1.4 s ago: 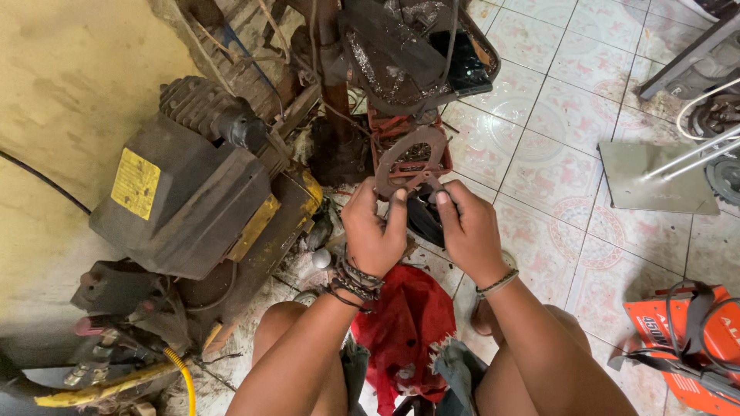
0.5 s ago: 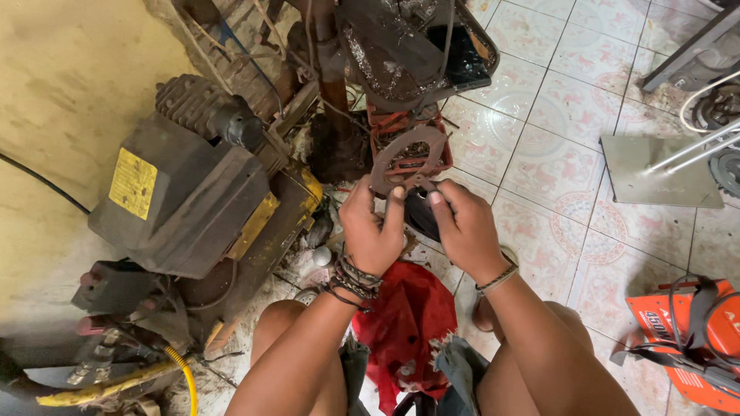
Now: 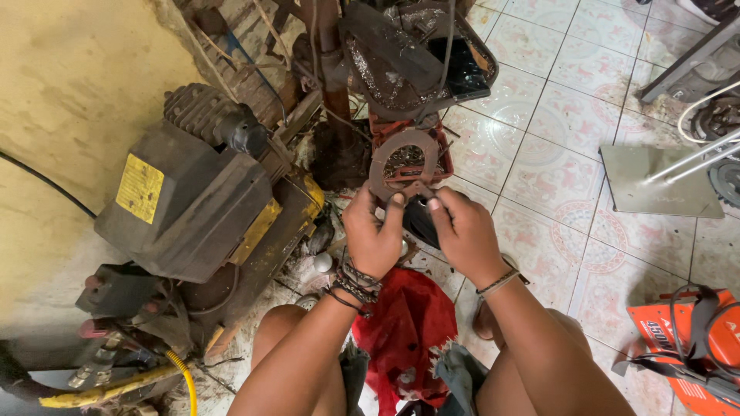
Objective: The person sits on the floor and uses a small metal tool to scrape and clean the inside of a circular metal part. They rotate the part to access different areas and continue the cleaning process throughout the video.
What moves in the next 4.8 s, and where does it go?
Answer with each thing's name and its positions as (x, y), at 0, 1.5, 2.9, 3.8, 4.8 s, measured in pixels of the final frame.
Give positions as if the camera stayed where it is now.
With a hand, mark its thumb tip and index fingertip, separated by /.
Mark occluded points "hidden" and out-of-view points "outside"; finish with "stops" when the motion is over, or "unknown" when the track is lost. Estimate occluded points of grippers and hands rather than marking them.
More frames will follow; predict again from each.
left hand: (393, 191)/(399, 203) (390, 191)/(396, 195) (390, 191)/(396, 198) (377, 187)/(386, 191) (384, 192)/(390, 191)

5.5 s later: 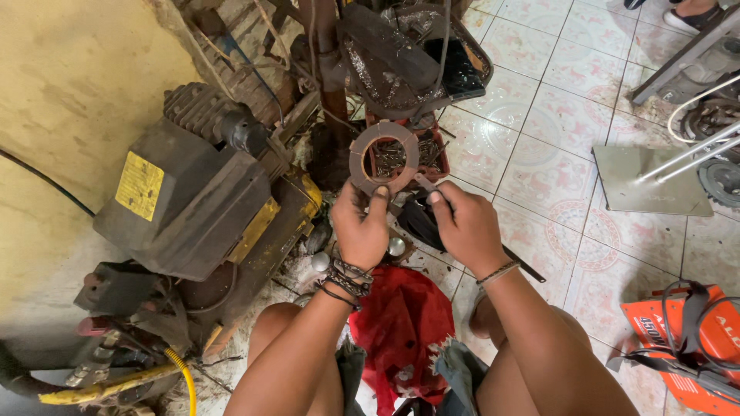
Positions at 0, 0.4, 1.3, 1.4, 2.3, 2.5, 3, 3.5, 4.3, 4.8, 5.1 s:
thin dark hacksaw blade: (425, 183) (425, 182) (424, 181) (413, 193) (425, 183) (415, 192) (419, 190) (422, 188) (406, 203) (407, 203) (431, 184)
left hand: (374, 187)/(381, 182) (377, 189)/(386, 186) (378, 187)/(386, 180) (378, 189)/(383, 178) (389, 189)/(396, 188) (385, 189)/(392, 186) (387, 188)/(396, 190) (388, 189)/(397, 185) (379, 188)/(383, 182) (378, 188)/(382, 177) (385, 181)/(392, 178)
right hand: (438, 196)/(438, 209) (438, 194)/(433, 207) (435, 191)/(436, 213) (425, 200)/(427, 221) (434, 194)/(432, 203) (427, 199)/(424, 215) (426, 199)/(410, 211) (429, 195)/(414, 208) (418, 206)/(407, 216) (417, 208)/(406, 221) (438, 191)/(430, 207)

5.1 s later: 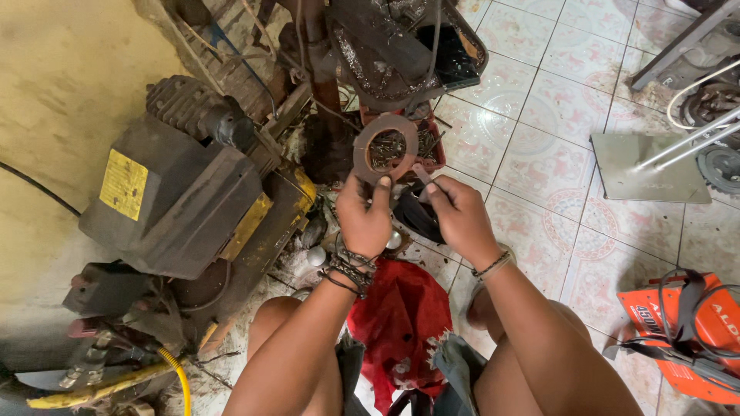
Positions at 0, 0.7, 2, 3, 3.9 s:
flat brown metal ring (clutch plate): (385, 149) (405, 164) (404, 164) (403, 166) (357, 192)
thin dark hacksaw blade: (424, 178) (504, 219) (502, 213) (498, 214) (457, 218)
left hand: (377, 176)/(384, 172) (386, 182)/(389, 188) (386, 186)/(386, 189) (386, 190)/(383, 190) (345, 212)/(343, 211)
right hand: (431, 185)/(424, 202) (428, 194)/(432, 202) (426, 197)/(426, 198) (419, 201)/(421, 200) (384, 217)/(398, 223)

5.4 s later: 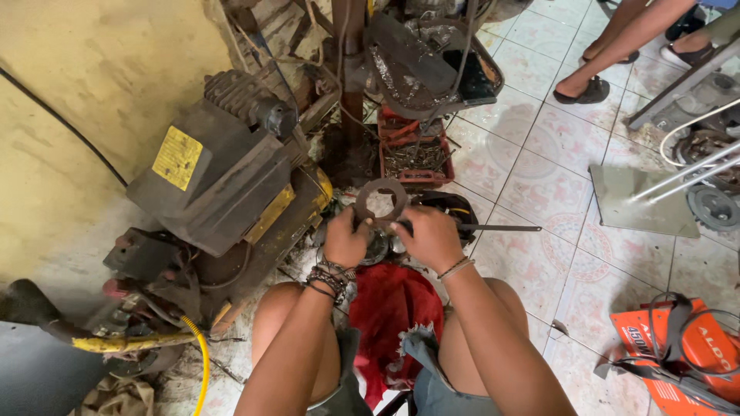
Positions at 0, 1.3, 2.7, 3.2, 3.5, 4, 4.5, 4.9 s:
flat brown metal ring (clutch plate): (382, 202) (385, 203) (373, 198) (368, 204) (373, 205) (361, 197) (367, 201) (367, 200)
thin dark hacksaw blade: (468, 228) (486, 231) (466, 226) (450, 225) (456, 226) (469, 231) (464, 232) (461, 234)
left hand: (366, 219)/(366, 221) (375, 221)/(368, 224) (361, 216)/(360, 220) (352, 221)/(350, 224) (358, 221)/(356, 224) (348, 217)/(351, 221) (352, 219)/(352, 221) (354, 219)/(352, 223)
right hand: (395, 228)/(403, 225) (412, 223)/(416, 225) (398, 222)/(403, 222) (381, 226)/(386, 226) (385, 225)/(390, 223) (405, 213)/(410, 212) (395, 218)/(400, 219) (395, 215)/(400, 214)

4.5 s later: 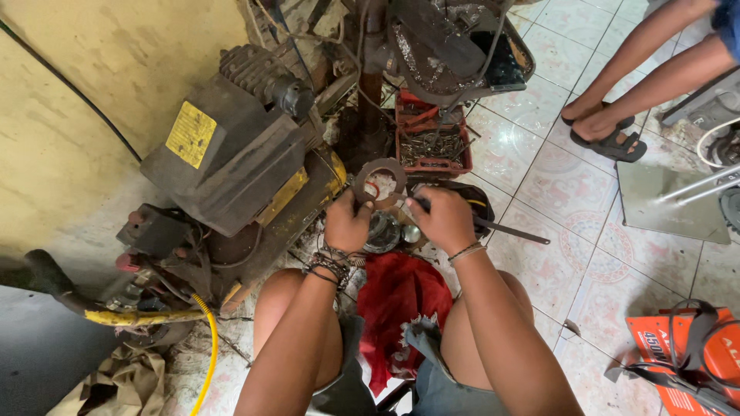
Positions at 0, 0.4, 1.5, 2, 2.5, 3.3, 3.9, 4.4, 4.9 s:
flat brown metal ring (clutch plate): (380, 184) (381, 183) (370, 175) (386, 178) (391, 213) (383, 209) (395, 206) (387, 179) (391, 180)
thin dark hacksaw blade: (481, 221) (478, 223) (478, 237) (426, 183) (471, 219) (476, 243) (478, 237) (470, 229) (469, 231)
left hand: (364, 202)/(364, 204) (367, 202)/(364, 206) (360, 196)/(363, 194) (385, 201)/(386, 199) (389, 201)/(386, 185) (364, 196)/(368, 198) (378, 205)/(378, 206) (365, 192)/(369, 193) (369, 195)/(369, 195)
right hand: (409, 203)/(414, 204) (410, 200)/(414, 199) (417, 192)/(418, 191) (417, 185)/(412, 186) (405, 210)/(408, 205) (408, 197)/(413, 188) (418, 189)/(427, 164) (397, 204)/(406, 207) (398, 207)/(404, 209)

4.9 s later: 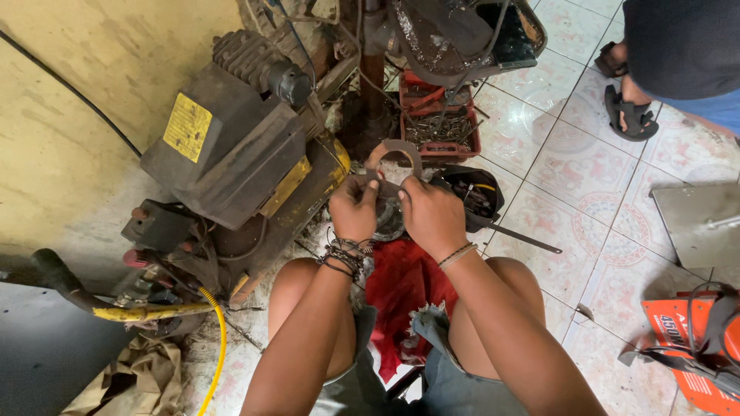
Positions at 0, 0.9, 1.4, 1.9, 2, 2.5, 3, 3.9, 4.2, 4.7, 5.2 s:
flat brown metal ring (clutch plate): (394, 168) (383, 164) (386, 165) (392, 167) (389, 164) (394, 170) (394, 170) (398, 179) stops
right hand: (401, 196)/(408, 198) (413, 191)/(411, 185) (407, 197)/(403, 195) (404, 195)/(397, 186) (404, 195)/(396, 185) (406, 195)/(400, 184) stops

